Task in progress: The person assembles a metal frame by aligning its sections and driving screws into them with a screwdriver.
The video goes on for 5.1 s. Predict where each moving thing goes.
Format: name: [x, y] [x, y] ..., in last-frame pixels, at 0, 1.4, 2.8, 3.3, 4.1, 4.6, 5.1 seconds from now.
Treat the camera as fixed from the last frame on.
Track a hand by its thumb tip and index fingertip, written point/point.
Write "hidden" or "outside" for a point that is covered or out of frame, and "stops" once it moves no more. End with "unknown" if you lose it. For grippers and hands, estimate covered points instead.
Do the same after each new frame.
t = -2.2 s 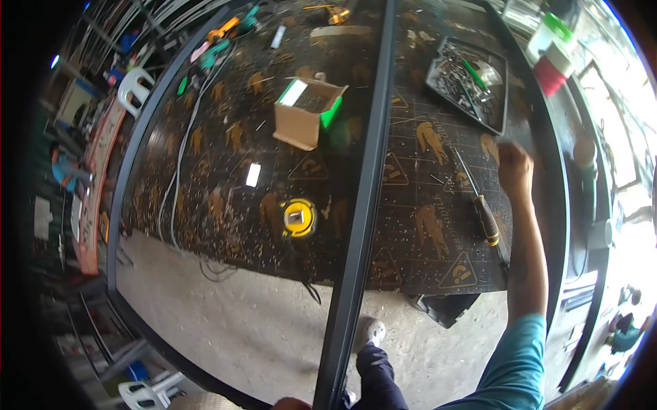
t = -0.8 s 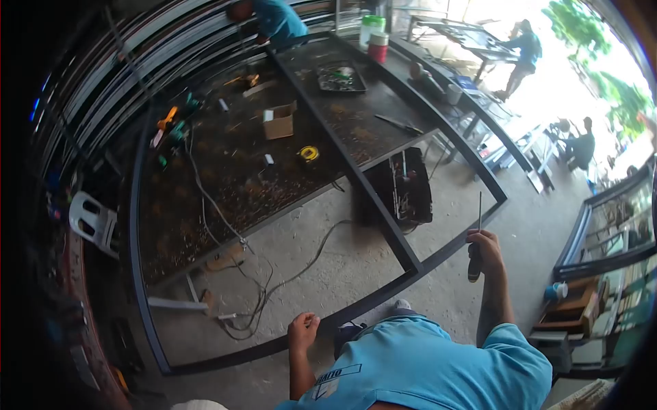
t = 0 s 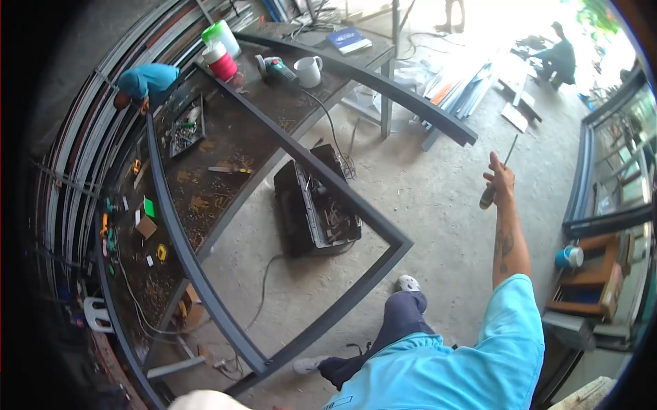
yellow and black screwdriver: hidden [554, 143] hidden hidden hidden outside outside
long dark metal bar: [370, 80] [388, 70] [382, 84] [395, 120] [229, 395] [226, 407] outside

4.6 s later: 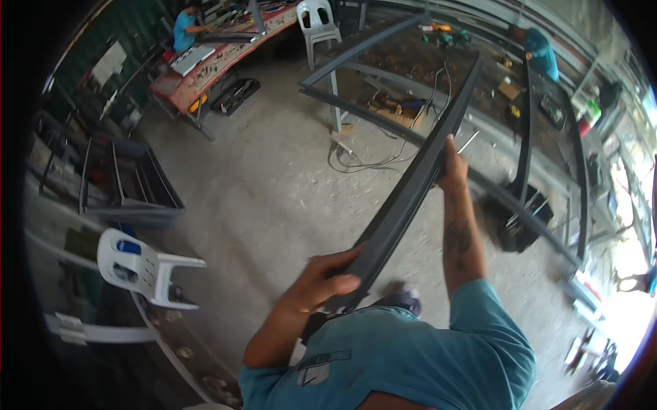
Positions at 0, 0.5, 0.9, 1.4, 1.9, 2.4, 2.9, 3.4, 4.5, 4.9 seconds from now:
yellow and black screwdriver: [458, 153] [366, 363] [342, 382] [337, 390] [324, 339] [377, 154] [396, 133] [362, 64] [511, 215] [432, 143]
long dark metal bar: [429, 164] [298, 207] [299, 223] [300, 219] [240, 245] [353, 126] [407, 104] [413, 3] [388, 54] [428, 47]
left hand: [358, 284]/[369, 250] [287, 264]/[311, 243] [297, 271]/[315, 263] [296, 271]/[313, 267] [218, 293]/[244, 280] [176, 293]/[193, 267] [257, 186]/[259, 164] [388, 14]/[395, 3] [379, 60]/[407, 69] [416, 56]/[432, 64]
right hand: [448, 141]/[439, 148] [370, 348]/[370, 347] [343, 371]/[346, 370] [336, 379]/[340, 375] [314, 324]/[320, 321] [383, 132]/[369, 139] [387, 114]/[384, 120] [344, 49]/[367, 51] [502, 200]/[509, 210] [421, 143]/[423, 148]

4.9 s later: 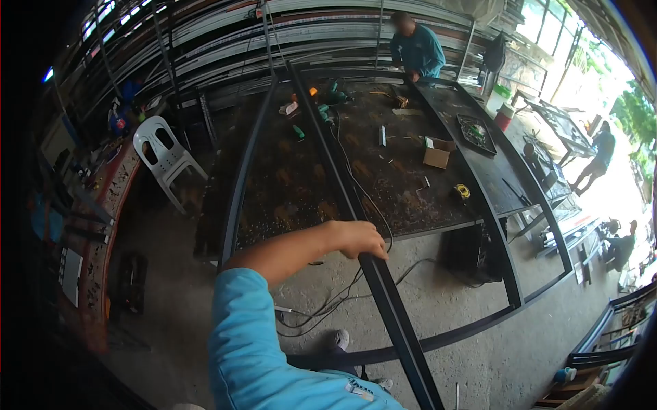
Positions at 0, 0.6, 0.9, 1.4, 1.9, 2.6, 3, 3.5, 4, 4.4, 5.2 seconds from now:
yellow and black screwdriver: [457, 398] [429, 346] [415, 320] [414, 316] [412, 270] [436, 336] [443, 362] [452, 380] [455, 371] [457, 373] [421, 269]
long dark metal bar: [359, 231] [374, 195] [379, 183] [381, 194] [381, 195] [381, 236] [394, 256] [407, 238] [401, 234] [408, 226] [399, 205]

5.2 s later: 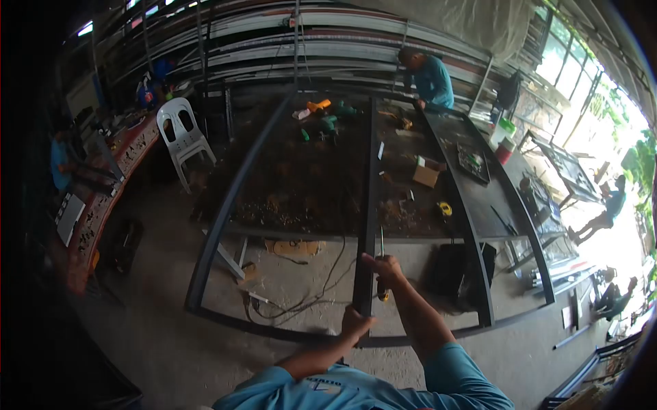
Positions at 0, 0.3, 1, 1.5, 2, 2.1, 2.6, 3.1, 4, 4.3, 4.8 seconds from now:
yellow and black screwdriver: [383, 262] [379, 242] [387, 236] [387, 238] [399, 232] [399, 233] [404, 229] [417, 232] [432, 235] [430, 237] [415, 242]
long dark metal bar: [371, 200] [368, 194] [386, 179] [390, 180] [386, 210] [386, 209] [390, 202] [400, 205] [413, 213] [411, 218] [400, 220]
left hand: [372, 315]/[359, 308] [369, 319]/[357, 310] [385, 311]/[371, 299] [392, 306]/[379, 295] [359, 318]/[350, 323] [358, 318]/[350, 324] [366, 321]/[356, 328] [379, 329]/[369, 336] [406, 331]/[388, 341] [408, 327]/[390, 341] [400, 326]/[386, 340]
right hand: [365, 257]/[372, 266] [363, 242]/[373, 245] [377, 234]/[379, 241] [375, 235]/[381, 239] [385, 229]/[386, 233] [385, 229]/[387, 233] [391, 227]/[393, 231] [403, 230]/[404, 235] [417, 236]/[418, 237] [416, 235]/[418, 241] [401, 238]/[402, 244]

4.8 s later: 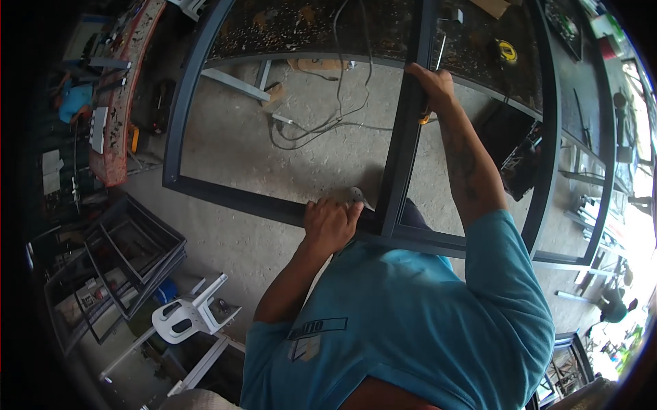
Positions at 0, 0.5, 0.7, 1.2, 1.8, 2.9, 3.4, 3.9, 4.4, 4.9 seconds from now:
yellow and black screwdriver: [435, 79] [404, 75] [397, 78] [394, 78] [380, 72] [350, 243] [315, 307] [290, 311] [291, 294] [294, 285]
long dark metal bar: [422, 41] [401, 37] [396, 27] [397, 23] [385, 16] [354, 67] [360, 92] stops
small screw: hidden hidden hidden hidden hidden hidden hidden hidden [304, 262] [323, 256]
left hand: [359, 205]/[342, 216] [360, 200]/[342, 189] [362, 200]/[335, 175] [361, 181]/[345, 177] [346, 176]/[329, 171] [327, 213]/[324, 174] [306, 290]/[311, 290] [300, 260]/[300, 258] [305, 260]/[305, 260] [305, 253]/[307, 247]
right hand: [410, 68]/[415, 77] [379, 79]/[385, 74] [376, 70]/[385, 74] [371, 70]/[390, 76] [354, 66]/[376, 73] [332, 233]/[337, 228] [302, 295]/[310, 289] [279, 320]/[294, 314] [280, 304]/[294, 297] [280, 292]/[296, 287]

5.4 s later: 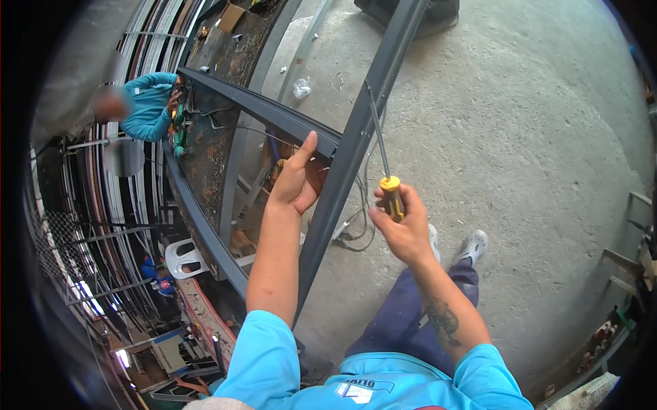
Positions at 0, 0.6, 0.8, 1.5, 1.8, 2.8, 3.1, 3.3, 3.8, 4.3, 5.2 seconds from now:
yellow and black screwdriver: [389, 181] [383, 157] [376, 162] [462, 218] [455, 219] [430, 209] [427, 207] [426, 205] [425, 200] [441, 187] [440, 193]
long dark metal bar: [257, 105] [266, 101] [269, 101] [260, 92] [256, 94] [258, 92] [258, 92] [258, 90] [258, 95] [271, 101] [259, 97]
small screw: [368, 85] [397, 49] [371, 54] [434, 136] [405, 143] [383, 154] [380, 153] [380, 152] [383, 149] [380, 144] hidden
left hand: [310, 133]/[332, 141] [323, 127]/[355, 136] [327, 127]/[356, 136] [320, 134]/[346, 138] [326, 135]/[344, 141] [327, 133]/[346, 141] [327, 135]/[346, 140] [324, 140]/[344, 140] [323, 135]/[340, 139] [339, 133]/[355, 142] [328, 117]/[340, 145]
right hand: [373, 210]/[384, 192] [360, 179]/[374, 164] [359, 184]/[374, 170] [458, 236]/[467, 220] [459, 235]/[465, 218] [446, 231]/[451, 204] [444, 229]/[448, 202] [443, 228]/[446, 200] [445, 226]/[447, 198] [470, 221]/[505, 178] [475, 203]/[464, 196]

